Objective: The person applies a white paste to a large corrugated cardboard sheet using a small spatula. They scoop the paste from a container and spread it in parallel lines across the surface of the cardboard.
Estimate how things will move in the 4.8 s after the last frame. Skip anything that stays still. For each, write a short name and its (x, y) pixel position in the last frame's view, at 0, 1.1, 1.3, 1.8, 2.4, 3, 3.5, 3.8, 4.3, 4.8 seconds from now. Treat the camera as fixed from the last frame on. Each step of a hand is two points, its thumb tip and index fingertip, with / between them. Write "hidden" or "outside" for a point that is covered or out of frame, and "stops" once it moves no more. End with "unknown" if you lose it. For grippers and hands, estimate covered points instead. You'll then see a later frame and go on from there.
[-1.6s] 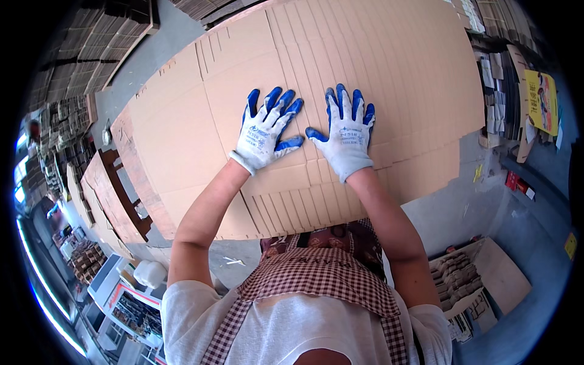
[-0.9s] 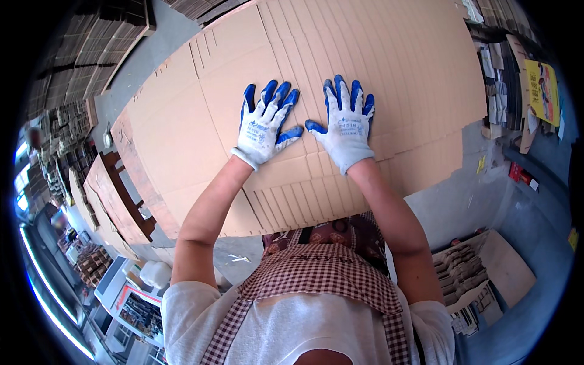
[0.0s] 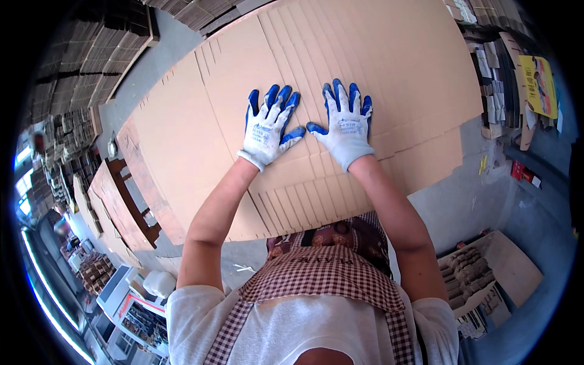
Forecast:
left hand: (302, 131)/(298, 94) (278, 17)/(274, 6) (275, 14)/(275, 6) (284, 11)/(279, 3) (287, 34)/(280, 11) (291, 44)/(286, 23) (273, 14)/(272, 0) (267, 12)/(270, 2) (271, 11)/(274, 2) (269, 14)/(283, 1)
right hand: (313, 124)/(328, 86) (328, 185)/(320, 186) (327, 184)/(319, 186) (335, 179)/(325, 183) (353, 155)/(356, 137) (337, 156)/(334, 136) (335, 159)/(331, 135) stops

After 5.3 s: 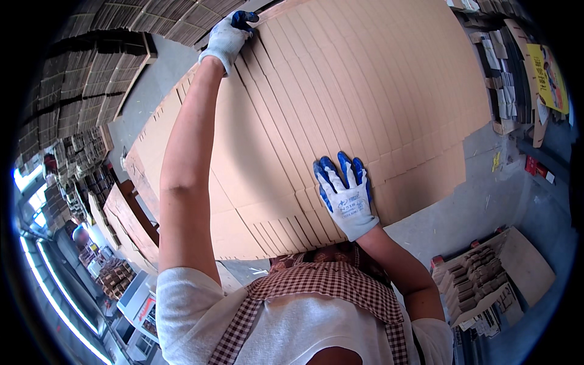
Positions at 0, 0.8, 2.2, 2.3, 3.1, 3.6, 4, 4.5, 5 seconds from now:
left hand: (245, 34)/(257, 20) (252, 82)/(252, 59) (375, 189)/(382, 158) (376, 187)/(381, 156) (384, 186)/(384, 154) (384, 183)/(384, 151) (451, 223)/(414, 132) (432, 213)/(426, 179) (402, 177)/(409, 173)
right hand: (323, 190)/(317, 164) (323, 187)/(318, 165) (461, 140)/(463, 126) (462, 137)/(463, 123) outside (306, 12)/outside (308, 14)/outside outside (486, 94)/(479, 92)

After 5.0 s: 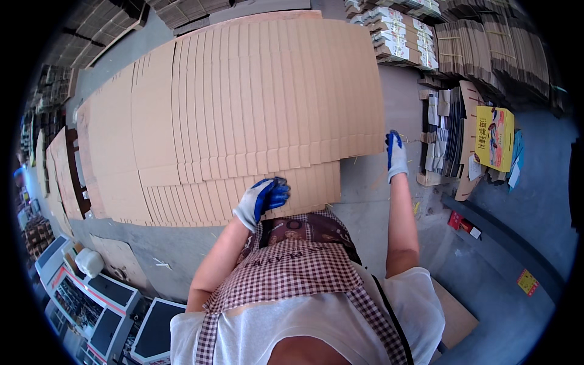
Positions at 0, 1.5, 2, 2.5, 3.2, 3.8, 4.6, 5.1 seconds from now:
left hand: (272, 181)/(283, 181) (166, 285)/(157, 280) (117, 297)/(108, 297) (117, 303)/(115, 289) (86, 274)/(85, 267) (138, 280)/(138, 279) (96, 269)/(99, 266) (84, 246)/(86, 244)
right hand: (393, 133)/(389, 131) (185, 208)/(177, 196) (125, 271)/(125, 270) (126, 297)/(124, 291) (97, 284)/(96, 281) (74, 262)/(75, 259) (69, 244)/(71, 241) (59, 231)/(61, 228)

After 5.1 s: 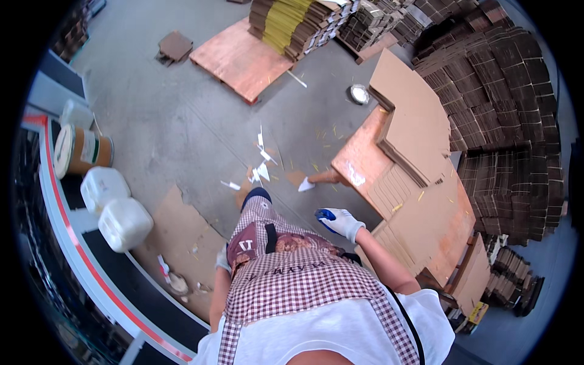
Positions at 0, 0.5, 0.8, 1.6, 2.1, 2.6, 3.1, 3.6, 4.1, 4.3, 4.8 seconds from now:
plastic-lined bowl of white paste: (359, 94) (359, 94) (359, 94) (359, 94) (357, 100) (327, 94) (325, 86) (291, 51) (365, 116) (370, 238) (379, 354)
small paste brush (spatula): hidden (374, 96) (374, 96) (374, 96) (371, 97) (346, 92) (343, 91) (336, 48) (390, 172) (358, 303) outside
left hand: (224, 239)/(234, 242) (195, 145)/(198, 151) (252, 66)/(254, 72) (304, 67)/(304, 72) (303, 73)/(303, 78) (310, 100)/(308, 104) (309, 89)/(309, 87) (269, 45)/(272, 46) (344, 85)/(351, 91) (351, 197)/(359, 204) (375, 332)/(377, 328)
right hand: (320, 219)/(319, 214) (282, 94)/(283, 98) (311, 83)/(307, 90) (349, 104)/(346, 107) (349, 109)/(348, 110) (343, 112)/(340, 114) (342, 99)/(338, 99) (316, 58)/(314, 65) (371, 194)/(373, 189) (330, 314)/(331, 309) outside

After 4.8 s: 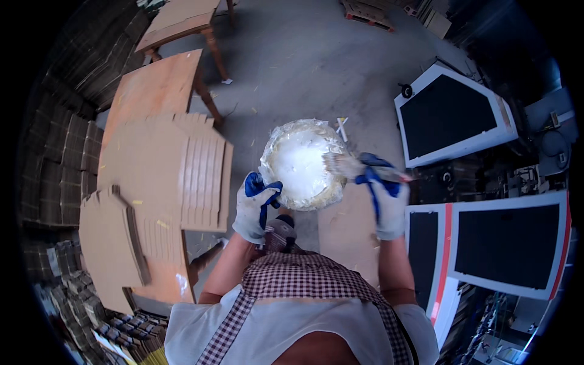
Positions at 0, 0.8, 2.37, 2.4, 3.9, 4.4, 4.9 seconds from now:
plastic-lined bowl of white paste: (304, 165) (318, 0) outside outside outside stops
small paste brush (spatula): (360, 169) outside outside outside outside outside outside
left hand: (277, 184)/(271, 181) (303, 18)/(299, 18) outside outside (191, 2)/(190, 4) outside outside
right hand: (366, 175)/(370, 160) (325, 9)/(326, 6) outside outside outside outside outside

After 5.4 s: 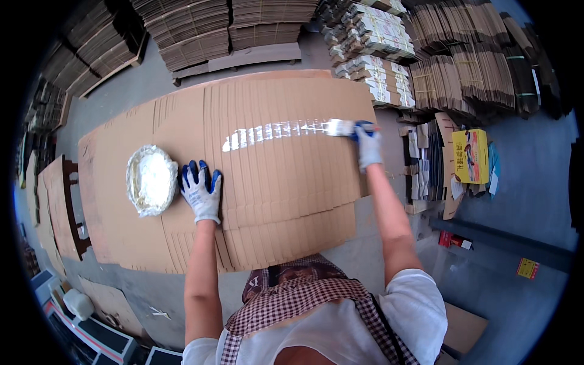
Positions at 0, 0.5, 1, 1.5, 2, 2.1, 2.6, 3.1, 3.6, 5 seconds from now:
small paste brush (spatula): (349, 129) (388, 133) (305, 163) (302, 182) (361, 158) (305, 168) (301, 152) (355, 130) (373, 126) (371, 164)
right hand: (358, 125)/(362, 125) (390, 129)/(398, 130) (310, 164)/(313, 155) (295, 183)/(300, 176) (355, 157)/(361, 155) (304, 171)/(309, 164) (305, 158)/(299, 148) (358, 134)/(359, 124) (367, 125)/(375, 123) (369, 167)/(377, 161)

